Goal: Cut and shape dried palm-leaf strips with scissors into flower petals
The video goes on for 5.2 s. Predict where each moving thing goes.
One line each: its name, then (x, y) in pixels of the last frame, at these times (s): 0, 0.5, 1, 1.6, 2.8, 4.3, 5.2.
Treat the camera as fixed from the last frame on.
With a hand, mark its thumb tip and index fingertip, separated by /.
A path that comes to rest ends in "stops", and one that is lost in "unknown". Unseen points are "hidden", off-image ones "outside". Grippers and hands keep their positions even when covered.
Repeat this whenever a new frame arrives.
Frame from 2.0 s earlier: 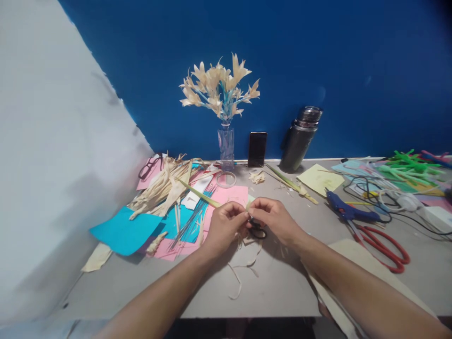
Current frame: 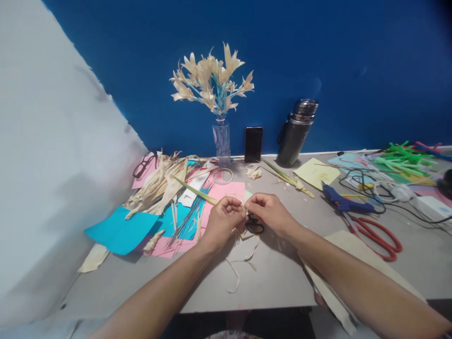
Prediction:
left hand: (249, 214)/(238, 206) (250, 214)/(237, 205) (250, 211)/(248, 218) (249, 209)/(245, 215) (250, 211)/(246, 215) (249, 213)/(243, 213) (252, 212)/(248, 217)
right hand: (244, 205)/(249, 212) (243, 209)/(246, 214) (246, 203)/(248, 208) (245, 206)/(247, 209) (245, 206)/(247, 211) (250, 199)/(254, 204) (249, 200)/(255, 208)

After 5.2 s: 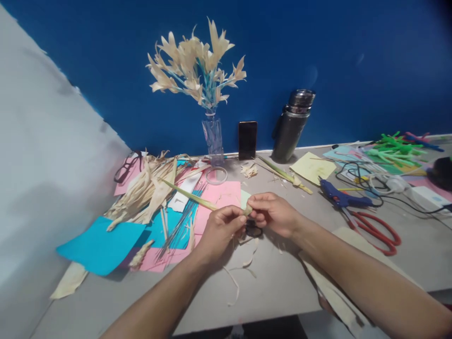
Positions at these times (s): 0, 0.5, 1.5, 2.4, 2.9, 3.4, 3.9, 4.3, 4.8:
small black-handled scissors: (253, 229) (253, 229) (253, 229) (253, 229) (253, 229) (248, 226) (247, 209) (243, 215) (243, 217)
small folded palm-leaf strip: (248, 210) (240, 203) (237, 206) (231, 206) (230, 209) (226, 204) (207, 196) stops
left hand: (250, 217)/(245, 222) (245, 212)/(237, 213) (238, 207)/(234, 213) (242, 211)/(233, 216) (243, 211)/(236, 216) (238, 208)/(229, 214) (217, 198)/(211, 204) (216, 195)/(213, 200) (220, 197)/(217, 201)
right hand: (246, 204)/(253, 212) (242, 209)/(248, 214) (244, 215)/(242, 218) (245, 217)/(239, 219) (245, 216)/(247, 223) (258, 229)/(255, 226) (246, 219)/(246, 216) (238, 232)/(248, 224) (238, 234)/(252, 227)

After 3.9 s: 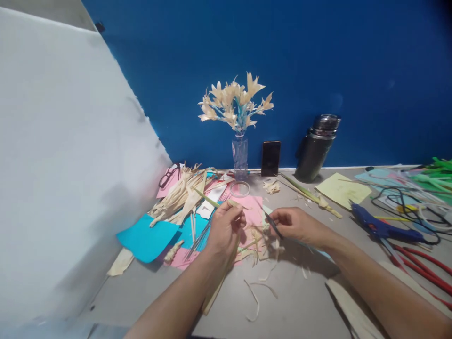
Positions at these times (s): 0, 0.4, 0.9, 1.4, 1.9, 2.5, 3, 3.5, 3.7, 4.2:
small black-handled scissors: (270, 221) (267, 226) (267, 228) (266, 226) (275, 211) (295, 189) (304, 181) (289, 212) (288, 217) (285, 218)
small folded palm-leaf strip: (235, 204) (234, 203) (237, 204) (237, 204) (256, 219) (260, 207) (269, 182) hidden hidden hidden
left hand: (244, 207)/(238, 212) (243, 204)/(240, 209) (248, 207)/(244, 210) (248, 208)/(243, 212) (267, 223)/(259, 229) (266, 208)/(257, 208) (271, 183)/(267, 178) unknown
right hand: (270, 232)/(269, 229) (262, 243)/(271, 237) (261, 245)/(275, 240) (262, 240)/(277, 245) (264, 232)/(264, 218) (282, 196)/(285, 197) (294, 186)/(302, 196) (285, 216)/(300, 222) (286, 224)/(300, 227) (287, 224)/(300, 226)

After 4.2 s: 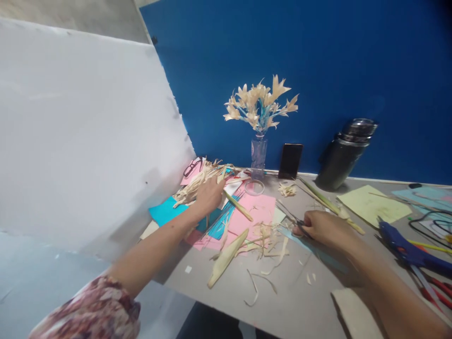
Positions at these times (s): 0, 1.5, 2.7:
small black-handled scissors: (296, 221) (284, 206) (284, 206)
wide tan dried leaf: (218, 186) (265, 200) (282, 233)
left hand: (221, 192)/(222, 188) (253, 216)/(252, 218) (269, 205)/(265, 207)
right hand: (297, 227)/(310, 231) (282, 229)/(278, 222) (277, 233)/(275, 234)

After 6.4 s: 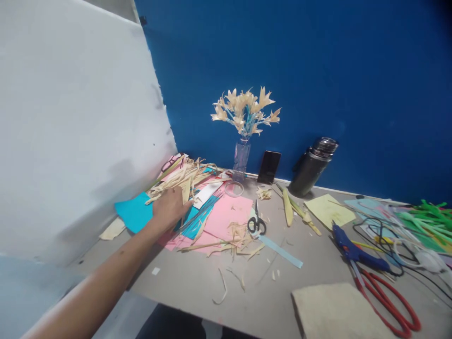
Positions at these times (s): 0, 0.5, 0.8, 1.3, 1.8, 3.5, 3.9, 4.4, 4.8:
wide tan dried leaf: (185, 191) (236, 183) (246, 213) (244, 245) (242, 233) (235, 212) (240, 214) (180, 199) (185, 198)
left hand: (191, 200)/(182, 197) (227, 192)/(224, 198) (246, 213)/(240, 215) (255, 223)/(250, 226) (249, 212)/(244, 215) (242, 208)/(238, 213) (246, 213)/(238, 216) (226, 192)/(221, 191) (248, 208)/(241, 209)

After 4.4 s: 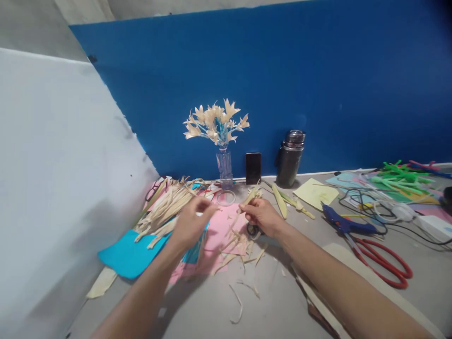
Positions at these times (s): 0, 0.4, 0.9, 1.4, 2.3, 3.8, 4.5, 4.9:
narrow pale palm-leaf strip: (248, 200) (245, 206) (241, 214) (239, 217) (233, 217) (236, 219) (239, 224) (241, 227)
left hand: (217, 205)/(212, 206) (241, 215)/(235, 218) (241, 220)/(234, 224) (240, 217)/(239, 221) (235, 214)/(229, 216) (237, 218)/(233, 219) (238, 220)/(239, 222) (237, 225)/(234, 231)
right hand: (239, 206)/(243, 212) (243, 204)/(247, 209) (242, 211)/(246, 211) (238, 211)/(242, 214) (232, 218)/(240, 220) (238, 219)/(243, 223) (238, 216)/(246, 223) (243, 221)/(247, 226)

